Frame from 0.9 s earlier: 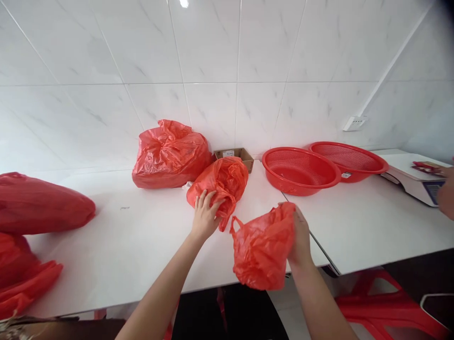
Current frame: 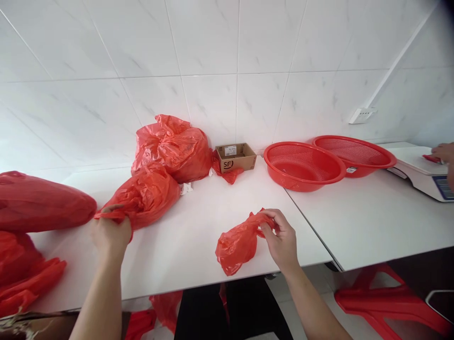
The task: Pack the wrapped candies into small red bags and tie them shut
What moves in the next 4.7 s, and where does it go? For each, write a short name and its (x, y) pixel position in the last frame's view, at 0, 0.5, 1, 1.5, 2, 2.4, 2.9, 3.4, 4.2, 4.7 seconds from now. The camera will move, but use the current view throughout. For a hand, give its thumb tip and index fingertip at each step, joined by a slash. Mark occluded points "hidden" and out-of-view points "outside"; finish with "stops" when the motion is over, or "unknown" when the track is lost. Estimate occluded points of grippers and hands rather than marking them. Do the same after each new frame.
red plastic bag stuffed with small bags: (143, 196) (138, 208) stops
small red plastic bag: (240, 243) (226, 237) (201, 265) (203, 267) (205, 209) (234, 210) (259, 212) (242, 230) (242, 268) (237, 260)
red plastic colander basket: (304, 165) (304, 165) (304, 165) (304, 165) (304, 165) (304, 165) (304, 165) (304, 165) (300, 192) (300, 193)
left hand: (127, 217)/(124, 206) (201, 247)/(185, 220) (174, 227)/(178, 225) (184, 222)/(187, 221) (153, 219)/(155, 218) (218, 224)/(220, 219) (231, 223)/(238, 209) (209, 218)/(213, 204) (210, 248)/(200, 224) (204, 247)/(190, 224)
right hand: (263, 220)/(259, 217) (228, 234)/(223, 208) (233, 256)/(228, 260) (210, 246)/(206, 253) (239, 224)/(239, 198) (241, 220)/(238, 205) (235, 211)/(232, 208) unknown

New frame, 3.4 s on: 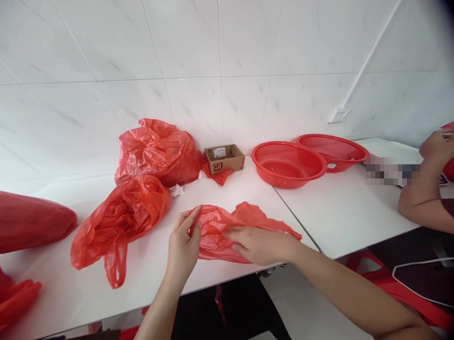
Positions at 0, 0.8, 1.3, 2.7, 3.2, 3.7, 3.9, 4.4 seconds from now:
small red plastic bag: (231, 231) (230, 270) (225, 262) (231, 263) (231, 266) (230, 257) (231, 258) (231, 255)
red plastic colander basket: (289, 163) (285, 190) stops
red and pink wrapped candy: hidden (267, 195) (266, 200) (235, 245) (236, 247) (237, 249) stops
red wrapped candy with white print: hidden (281, 203) (281, 203) (268, 205) (228, 243) (222, 253) (222, 254) (224, 251)
red and gold wrapped candy: hidden hidden hidden (280, 206) (280, 206) (274, 209) (272, 210) (232, 229)
left hand: (196, 222)/(201, 208) (197, 253)/(187, 230) (189, 252)/(177, 230) (195, 252)/(180, 227) (199, 248)/(181, 225) (198, 248)/(180, 224) (197, 250)/(178, 225) (200, 243)/(185, 220)

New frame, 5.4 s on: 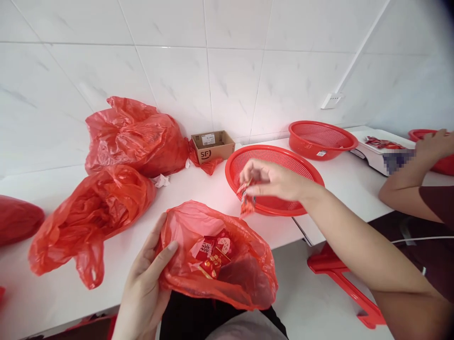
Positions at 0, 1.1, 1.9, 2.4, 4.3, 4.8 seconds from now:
small red plastic bag: (216, 257) (207, 258) (205, 261) (172, 242) (168, 222) (145, 288)
red plastic colander basket: (274, 179) (275, 185) (328, 151) stops
red wrapped candy: (246, 199) (196, 263) (190, 270) hidden hidden hidden
left hand: (183, 241)/(167, 213) (176, 246)/(161, 220) (147, 285)/(142, 252) (51, 202)/(49, 186) (80, 211)/(87, 215) (119, 200)/(145, 178)
right hand: (246, 196)/(248, 187) (265, 234)/(255, 224) (269, 244)/(249, 228) (234, 182)/(231, 187) (222, 164)/(217, 159) (174, 180)/(168, 180)

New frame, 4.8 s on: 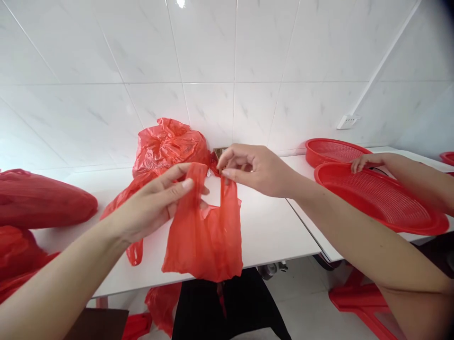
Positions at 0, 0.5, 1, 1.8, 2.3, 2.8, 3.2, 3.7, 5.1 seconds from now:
small red plastic bag: (204, 238) (209, 229) (215, 226) (219, 256) (220, 245) (225, 256) (220, 245) (224, 241) (231, 234)
left hand: (195, 180)/(202, 172) (213, 182)/(210, 198) (202, 208)/(209, 208) (194, 241)/(203, 237) (187, 263)/(197, 273) (221, 230)/(223, 223) (209, 225)/(205, 209) (217, 232)/(209, 209) (218, 227)/(221, 218)
right hand: (224, 172)/(220, 172) (213, 191)/(215, 187) (214, 193)/(205, 188) (229, 222)/(220, 221) (239, 198)/(234, 206) (216, 203)/(211, 209) (220, 234)/(220, 216) (225, 218)/(215, 223) (238, 201)/(234, 207)

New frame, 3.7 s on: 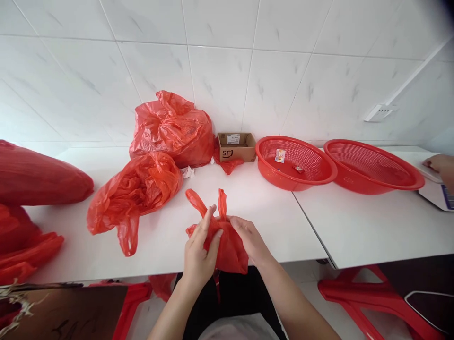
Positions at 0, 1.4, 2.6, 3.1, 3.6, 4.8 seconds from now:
small red plastic bag: (226, 246) (234, 237) (235, 243) (233, 247) (229, 251) (223, 242)
left hand: (218, 233)/(210, 208) (220, 228)/(223, 217) (235, 238)/(233, 228) (223, 219)/(223, 222) (225, 220)/(224, 236) (219, 224)/(211, 226)
right hand: (229, 219)/(216, 223) (244, 199)/(239, 206) (221, 201)/(221, 215) (222, 203)/(217, 208) (211, 210)/(209, 210) (227, 232)/(224, 234)

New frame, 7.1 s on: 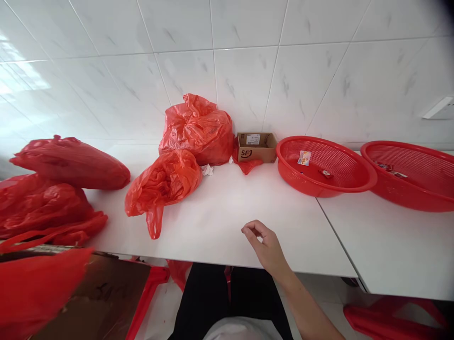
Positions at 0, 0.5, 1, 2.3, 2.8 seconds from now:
red plastic bag stuffed with small bags: (164, 182) (164, 182) (164, 182) (170, 179) (151, 167)
right hand: (245, 228)/(245, 235) (248, 235)/(246, 241) (246, 237)/(245, 243) (176, 210)/(181, 191) (190, 194)/(196, 166)

